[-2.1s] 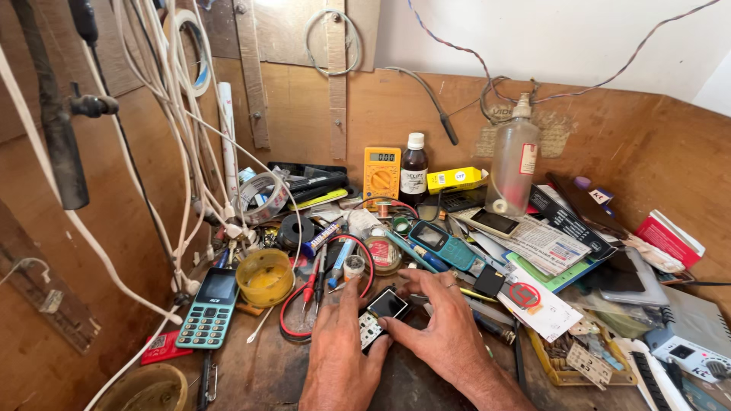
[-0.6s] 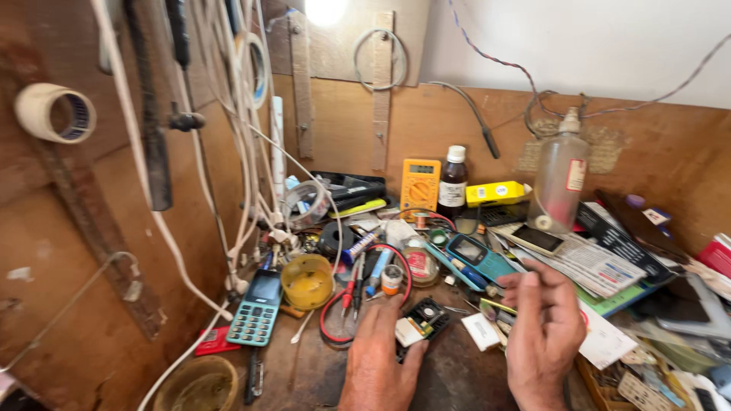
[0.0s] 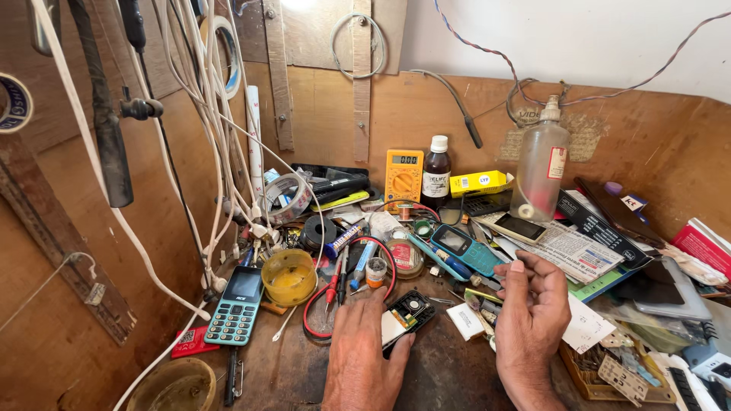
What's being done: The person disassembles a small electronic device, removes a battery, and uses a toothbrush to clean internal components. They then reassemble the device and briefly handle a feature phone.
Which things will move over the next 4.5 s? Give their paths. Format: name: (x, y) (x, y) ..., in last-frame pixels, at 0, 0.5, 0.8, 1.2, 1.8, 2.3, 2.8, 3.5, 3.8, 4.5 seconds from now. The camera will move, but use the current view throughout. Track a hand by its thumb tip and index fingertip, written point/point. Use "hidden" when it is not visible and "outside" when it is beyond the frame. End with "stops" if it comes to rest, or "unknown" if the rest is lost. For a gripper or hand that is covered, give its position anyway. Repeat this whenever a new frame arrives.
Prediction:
right hand: (518, 264)/(520, 257) (513, 267)/(517, 260) (532, 263)/(538, 255) (563, 256)/(567, 248) (493, 344)/(505, 320) (514, 316)/(512, 295) (514, 300)/(506, 278) (498, 291)/(497, 273) (507, 292)/(502, 284) (493, 289)/(500, 286)

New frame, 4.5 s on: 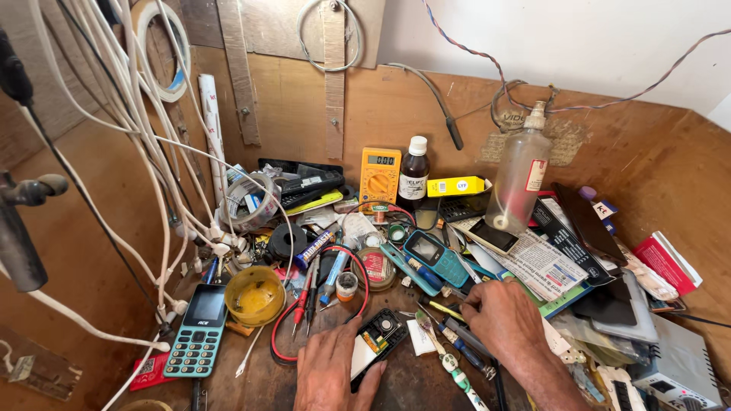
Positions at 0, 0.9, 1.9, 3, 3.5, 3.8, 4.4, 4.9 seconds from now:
small black plastic phone cover: (471, 289) (435, 312) (392, 323) (383, 322) (402, 312) (380, 320) (359, 327) (379, 323)
green and white toothbrush: (451, 364) (451, 364) (451, 364) (451, 364) (451, 364) (451, 364) (450, 366) (469, 340)
left hand: (377, 370)/(355, 311) (376, 372)/(354, 308) (379, 371)/(354, 313) (376, 370)/(350, 314) (377, 356)/(356, 309) (385, 337)/(380, 305) (352, 336)/(362, 306) (375, 328)/(379, 305)
right hand: (466, 313)/(473, 310) (418, 316)/(423, 305) (409, 319)/(411, 307) (391, 316)/(407, 317) (407, 309)/(416, 311) (393, 325)/(397, 328) (442, 372)/(463, 356) (478, 351)/(476, 332)

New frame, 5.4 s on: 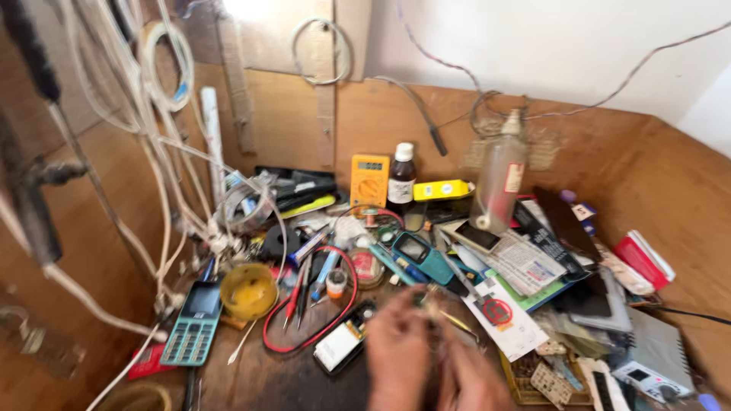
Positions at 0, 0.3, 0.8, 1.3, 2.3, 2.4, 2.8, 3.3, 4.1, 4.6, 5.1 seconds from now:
small black plastic phone cover: (419, 301) (442, 308) (445, 306) (443, 304) (409, 287) (417, 288) (402, 288) (400, 286) (414, 317) (424, 323) (419, 321)
green and white toothbrush: (441, 324) (455, 311) (457, 310) (454, 298) (431, 318) (433, 297) (417, 300) (411, 307) (426, 336) (428, 329) (421, 331)
left hand: (421, 308)/(425, 281) (447, 309)/(444, 284) (447, 316)/(444, 285) (443, 316)/(442, 284) (420, 293)/(422, 271) (418, 300)/(415, 274) (402, 290)/(402, 272) (402, 292)/(397, 271) (416, 327)/(414, 303) (428, 335)/(424, 309) (423, 331)/(420, 308)
right hand: (442, 323)/(441, 283) (460, 342)/(460, 299) (462, 347)/(463, 309) (463, 337)/(457, 302) (442, 323)/(439, 291) (438, 319)/(435, 289) (432, 322)/(428, 290) (433, 343)/(428, 311) (437, 358)/(436, 321) (439, 364)/(435, 329) (433, 365)/(426, 334)

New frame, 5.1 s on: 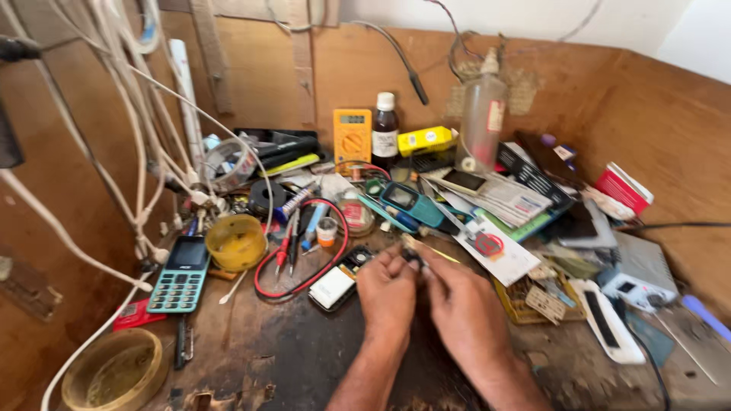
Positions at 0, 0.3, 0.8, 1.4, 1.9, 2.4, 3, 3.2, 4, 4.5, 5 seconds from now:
small black plastic phone cover: (410, 258) (410, 262) (411, 261) (417, 261) (417, 262) (416, 262) (419, 264) (420, 265) (415, 261) (433, 254) (422, 254)
green and white toothbrush: (412, 247) (441, 244) (443, 276) (467, 256) (459, 252) (460, 250) (465, 251) (465, 251) (460, 248) (479, 240) (449, 249)
left hand: (414, 266)/(410, 245) (412, 268)/(405, 246) (412, 266)/(405, 241) (417, 265)/(411, 241) (416, 268)/(413, 243) (417, 266)/(413, 242) (419, 268)/(417, 245) (420, 269)/(419, 246) (416, 267)/(413, 243) (435, 271)/(431, 236) (409, 245)/(428, 235)
right hand: (427, 286)/(418, 257) (442, 257)/(440, 235) (449, 294)/(447, 263) (443, 266)/(442, 265) (433, 263)/(432, 261) (433, 263)/(433, 262) (435, 263)/(436, 265) (434, 261)/(437, 266) (435, 256)/(437, 264) (442, 253)/(442, 254) (435, 256)/(430, 251)

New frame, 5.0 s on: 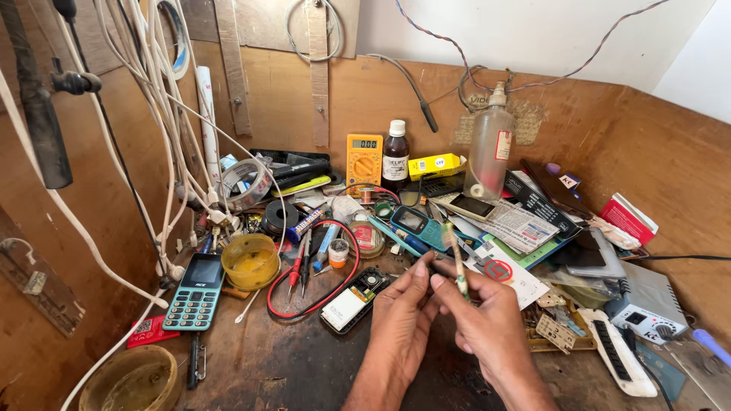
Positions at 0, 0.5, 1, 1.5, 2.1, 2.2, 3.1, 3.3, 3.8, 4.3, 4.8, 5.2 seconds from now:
small black plastic phone cover: (433, 274) (424, 274) (416, 268) (426, 268) (433, 274) (424, 266) (428, 270) (426, 269) (430, 275) (448, 278) (430, 279) (423, 283)
green and white toothbrush: (459, 269) (433, 265) (422, 268) (427, 283) (432, 290) (427, 268) (427, 278) (423, 281) (440, 268) (470, 270) (433, 268) (423, 278)
left hand: (420, 264)/(438, 254) (407, 263)/(428, 256) (401, 263)/(419, 251) (397, 259)/(420, 247) (408, 263)/(430, 255) (411, 263)/(433, 258) (408, 265)/(430, 259) (406, 266)/(425, 258) (411, 266)/(430, 259) (441, 283)/(435, 265) (428, 285)/(431, 268) (427, 287)/(432, 274)
right hand: (446, 276)/(440, 270) (443, 288)/(441, 256) (435, 290)/(431, 261) (429, 288)/(422, 255) (436, 296)/(431, 262) (436, 300)/(432, 267) (448, 292)/(442, 260) (445, 300)/(441, 268) (440, 299)/(437, 269) (467, 295)/(471, 268) (441, 302)/(435, 272) (432, 300)/(423, 259)

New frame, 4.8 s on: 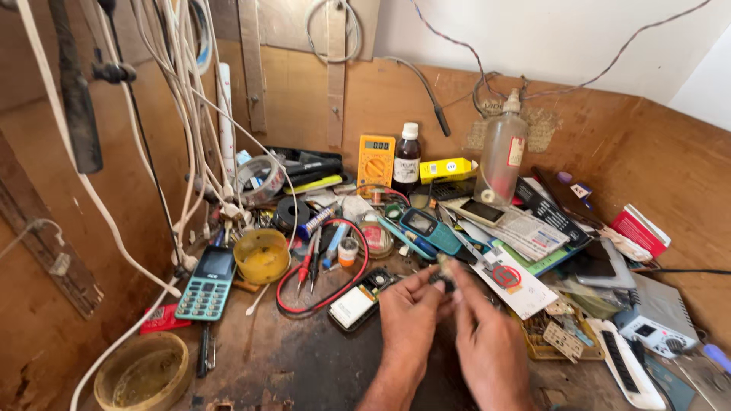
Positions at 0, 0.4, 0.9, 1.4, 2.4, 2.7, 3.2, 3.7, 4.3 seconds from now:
small black plastic phone cover: (442, 281) (435, 284) (435, 279) (429, 278) (428, 279) (422, 278) (429, 276) (420, 279) (419, 280)
green and white toothbrush: (447, 269) (436, 278) (440, 266) (437, 272) (435, 267) (423, 271) (439, 263) (420, 271) (420, 272)
left hand: (441, 286)/(444, 270) (439, 288)/(445, 275) (433, 287)/(434, 271) (435, 283)/(436, 268) (427, 285)/(426, 271) stops
right hand: (454, 304)/(448, 273) (445, 301)/(437, 260) (452, 305)/(444, 282) (448, 298)/(442, 263) (442, 296)/(436, 262) (442, 299)/(436, 261) (444, 292)/(440, 258) (441, 294)/(432, 256) (444, 300)/(436, 260)

